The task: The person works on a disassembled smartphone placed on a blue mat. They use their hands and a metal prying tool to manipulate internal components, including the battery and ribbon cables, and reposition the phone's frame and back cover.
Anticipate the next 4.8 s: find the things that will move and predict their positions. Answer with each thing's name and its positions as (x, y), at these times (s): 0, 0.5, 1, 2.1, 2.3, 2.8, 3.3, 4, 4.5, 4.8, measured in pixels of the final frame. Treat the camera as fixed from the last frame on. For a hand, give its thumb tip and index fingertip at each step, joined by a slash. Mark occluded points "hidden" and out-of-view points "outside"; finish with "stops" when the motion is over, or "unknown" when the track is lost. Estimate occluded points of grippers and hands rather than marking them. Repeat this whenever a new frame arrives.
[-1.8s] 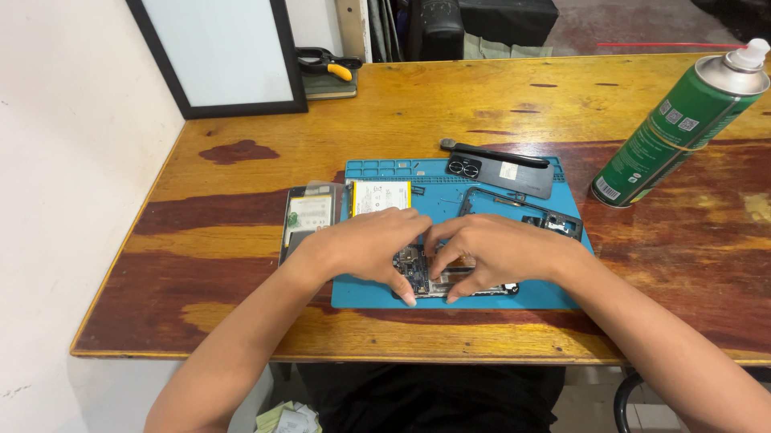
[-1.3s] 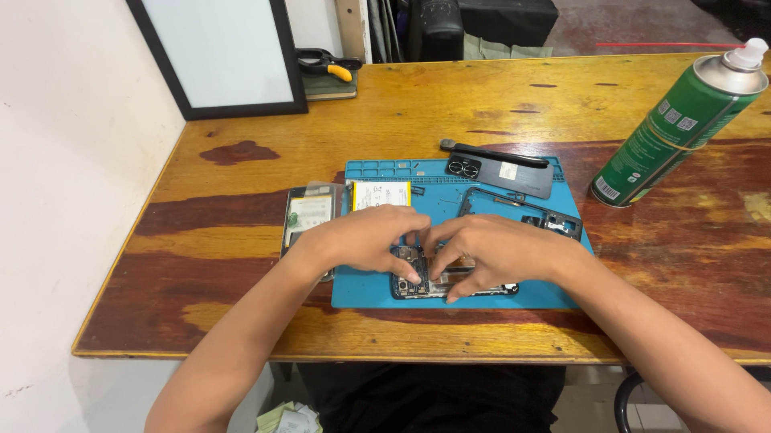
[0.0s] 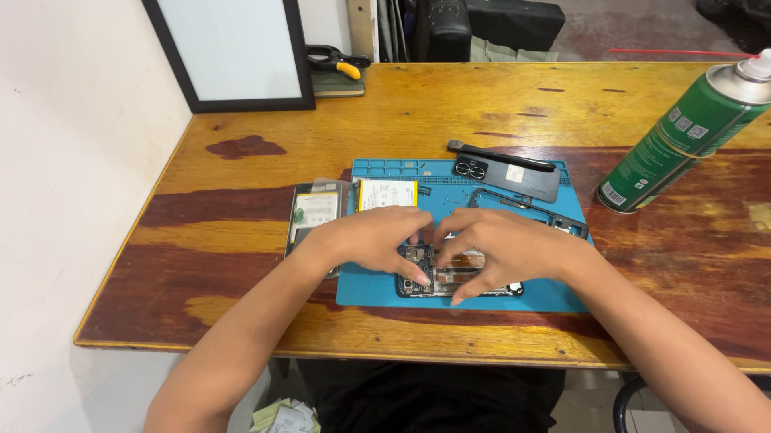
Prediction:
left hand: (421, 287)/(423, 241) (421, 286)/(420, 244) (416, 302)/(422, 243) (406, 291)/(425, 234) stops
right hand: (458, 306)/(438, 268) (457, 313)/(439, 286) (478, 273)/(475, 262) (451, 282)/(432, 271) (452, 282)/(430, 273) (444, 291)/(438, 273) (450, 280)/(435, 270) (442, 271)/(431, 259) (437, 275)/(434, 261) (449, 265)/(431, 257)

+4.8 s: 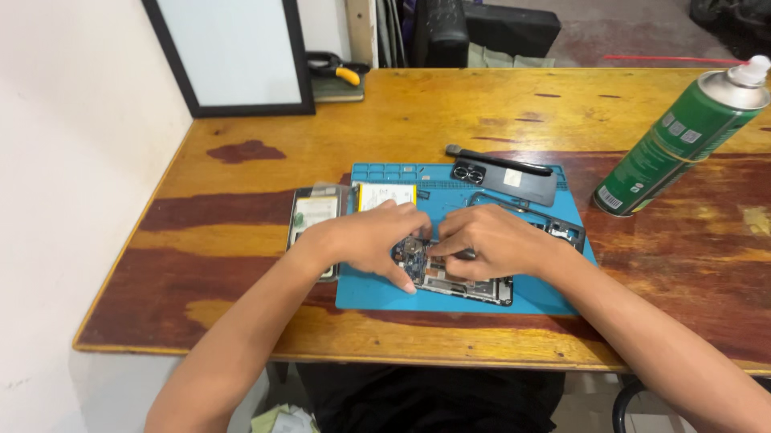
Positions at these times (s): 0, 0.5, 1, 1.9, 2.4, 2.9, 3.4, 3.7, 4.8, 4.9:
opened smartphone with exposed circuit board: (453, 272) (453, 276) (449, 283) (450, 280) (449, 279) (448, 290) stops
left hand: (408, 295)/(426, 238) (408, 297)/(426, 242) (429, 266)/(435, 235) (411, 254)/(406, 246) (402, 255)/(403, 249) (400, 259)/(400, 250) (399, 259)/(399, 250) stops
right hand: (451, 265)/(433, 257) (449, 269)/(434, 264) (471, 256)/(460, 249) (453, 260)/(444, 250) (453, 255)/(444, 250) (457, 263)/(453, 262) (443, 260)/(450, 260) (434, 260)/(458, 256) (424, 259)/(441, 248) (422, 255)/(426, 246)

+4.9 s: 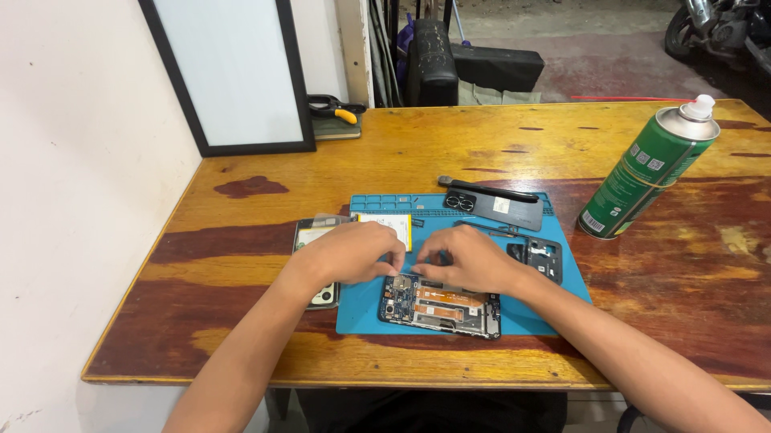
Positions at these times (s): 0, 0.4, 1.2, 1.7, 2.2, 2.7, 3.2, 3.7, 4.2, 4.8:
left hand: (390, 276)/(394, 269) (386, 267)/(392, 264) (380, 270)/(386, 265) (385, 271)/(385, 267) (383, 265)/(386, 262) (377, 279)/(387, 263) (376, 280)/(388, 262) (375, 281)/(390, 265) (379, 280)/(388, 263) (382, 273)/(386, 264)
right hand: (415, 274)/(420, 266) (417, 283)/(408, 274) (408, 283)/(406, 273) (412, 284)/(412, 278) (412, 282)/(398, 273) (413, 282)/(399, 276) (415, 282)/(399, 276) (417, 284)/(401, 276) (410, 280)/(400, 268) (407, 278)/(403, 268)

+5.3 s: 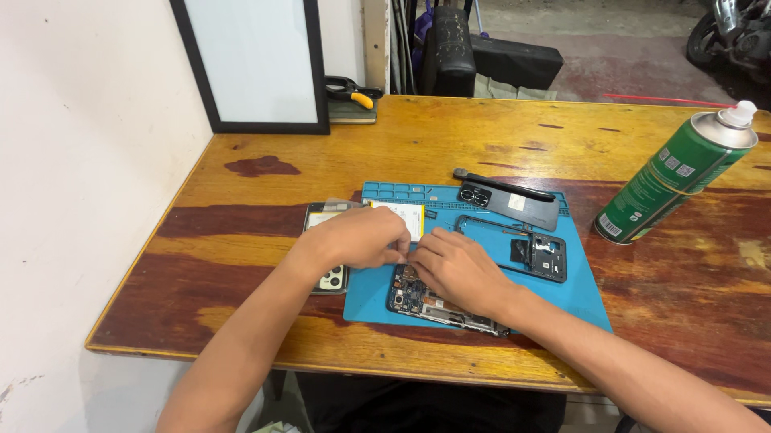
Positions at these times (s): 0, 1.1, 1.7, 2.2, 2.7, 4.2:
left hand: (398, 262)/(400, 254) (386, 269)/(399, 255) (388, 271)/(398, 261) (387, 269)/(396, 266) (388, 269)/(388, 270) (380, 266)/(377, 269)

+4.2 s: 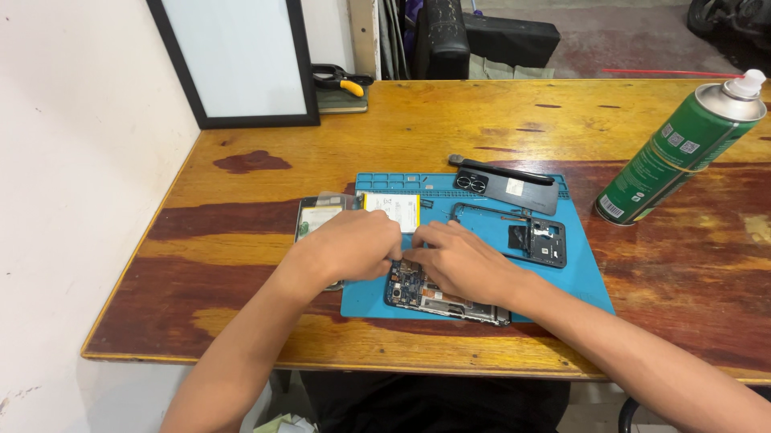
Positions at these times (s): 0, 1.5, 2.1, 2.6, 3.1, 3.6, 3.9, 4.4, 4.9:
left hand: (375, 261)/(372, 265) (371, 254)/(376, 246) (382, 262)/(399, 251) (385, 270)/(399, 260) (405, 286)/(397, 253) (408, 285)/(406, 258) (412, 276)/(409, 251) (417, 267)/(414, 251) (419, 258)/(413, 250)
right hand: (424, 267)/(403, 255) (425, 280)/(420, 267) (424, 268)/(416, 256) (425, 273)/(415, 261) (422, 315)/(421, 259) (428, 291)/(427, 256) (429, 262)/(428, 248) (441, 255)/(429, 248) (438, 256)/(428, 251)

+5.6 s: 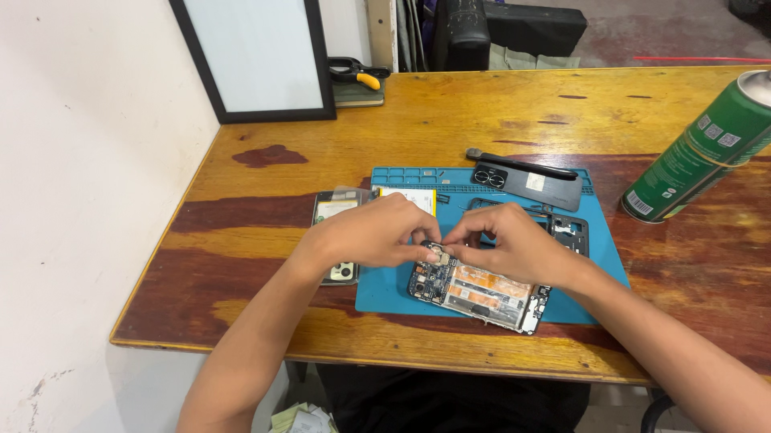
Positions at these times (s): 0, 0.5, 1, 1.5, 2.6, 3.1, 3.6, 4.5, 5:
left hand: (436, 261)/(433, 248) (437, 261)/(435, 247) (438, 258)/(435, 234) (440, 257)/(434, 237) (441, 253)/(436, 221) (439, 255)/(436, 221) (439, 255)/(437, 229) (440, 256)/(437, 235) (444, 253)/(442, 229)
right hand: (452, 256)/(443, 248) (450, 257)/(446, 251) (450, 247)/(449, 251) (453, 245)/(447, 248) (451, 252)/(443, 242) (447, 257)/(446, 245) (457, 246)/(442, 234) (452, 239)/(445, 240) (455, 240)/(450, 241)

